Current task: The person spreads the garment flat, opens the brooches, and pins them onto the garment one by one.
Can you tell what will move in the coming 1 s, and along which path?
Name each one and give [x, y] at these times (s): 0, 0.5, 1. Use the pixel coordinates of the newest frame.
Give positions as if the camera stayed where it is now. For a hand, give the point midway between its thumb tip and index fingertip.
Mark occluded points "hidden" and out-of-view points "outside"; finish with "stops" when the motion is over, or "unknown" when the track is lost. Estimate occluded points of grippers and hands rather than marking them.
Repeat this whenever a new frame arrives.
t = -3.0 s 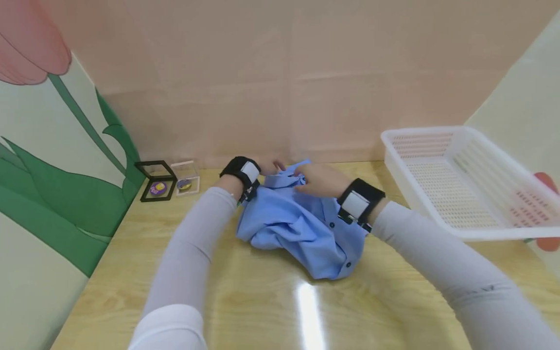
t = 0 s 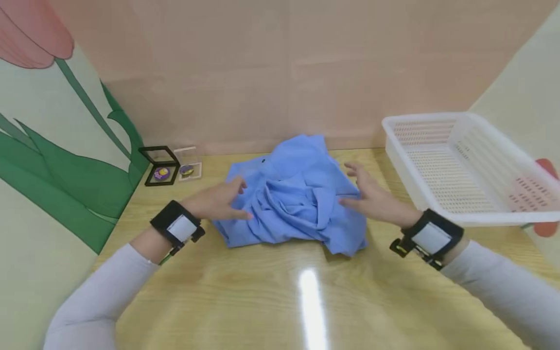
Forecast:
blue button-up shirt: [296, 197] [290, 197] [319, 216]

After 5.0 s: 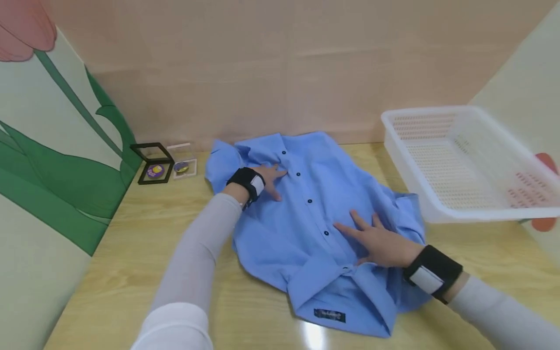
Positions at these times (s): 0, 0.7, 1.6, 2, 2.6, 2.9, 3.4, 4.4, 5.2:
blue button-up shirt: [317, 224] [319, 225] [313, 217] [314, 215] [316, 217] [316, 218] [307, 214] [292, 206] [290, 204]
left hand: [299, 183] [314, 175] [296, 173] [295, 176] [279, 167] [262, 177] [256, 186] [244, 203] [233, 201]
right hand: [358, 244] [331, 272] [353, 258] [364, 253] [375, 235] [380, 242] [371, 233] [359, 199] [354, 177]

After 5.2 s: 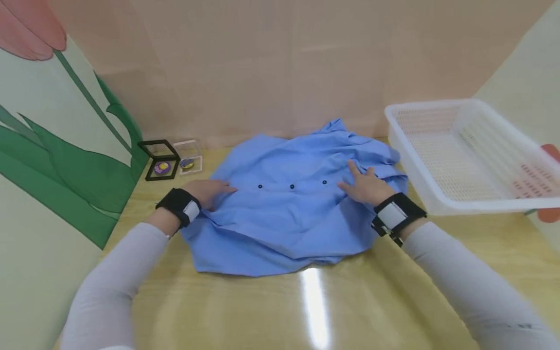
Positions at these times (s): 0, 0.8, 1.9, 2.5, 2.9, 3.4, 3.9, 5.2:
blue button-up shirt: [296, 199] [295, 203] [305, 208] [305, 210] [306, 212] [314, 215] [320, 216] [331, 217]
left hand: [239, 197] [242, 220] [278, 245] [254, 241] [269, 250] [287, 258] [306, 280] [336, 236]
right hand: [359, 171] [347, 166] [346, 161] [343, 167] [337, 168] [337, 168] [333, 167] [323, 170]

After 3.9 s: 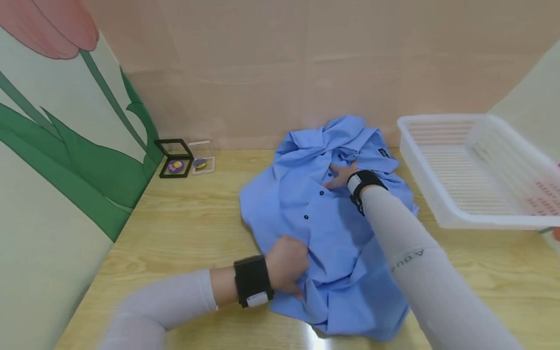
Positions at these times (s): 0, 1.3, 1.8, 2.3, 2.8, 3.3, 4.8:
left hand: [312, 284] [344, 242] [285, 152] [272, 170] [251, 181] [245, 193] [210, 155]
right hand: [342, 173] [332, 176] [348, 195] [345, 196] [343, 192] [345, 193] [310, 176]

